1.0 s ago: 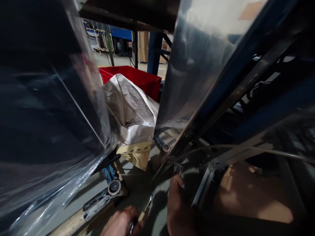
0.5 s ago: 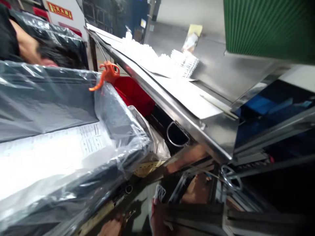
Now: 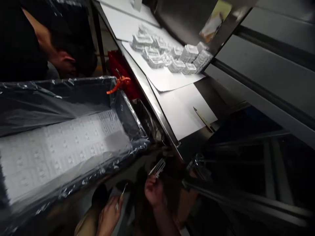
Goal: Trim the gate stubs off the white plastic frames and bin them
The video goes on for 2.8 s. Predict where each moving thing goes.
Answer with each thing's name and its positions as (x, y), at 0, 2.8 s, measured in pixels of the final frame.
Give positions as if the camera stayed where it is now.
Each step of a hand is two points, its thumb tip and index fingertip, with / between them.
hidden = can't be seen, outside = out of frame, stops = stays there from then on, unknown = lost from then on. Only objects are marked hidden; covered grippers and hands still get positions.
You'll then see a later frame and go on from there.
white plastic frame: (157, 169) outside
right hand: (154, 178)/(154, 176) outside

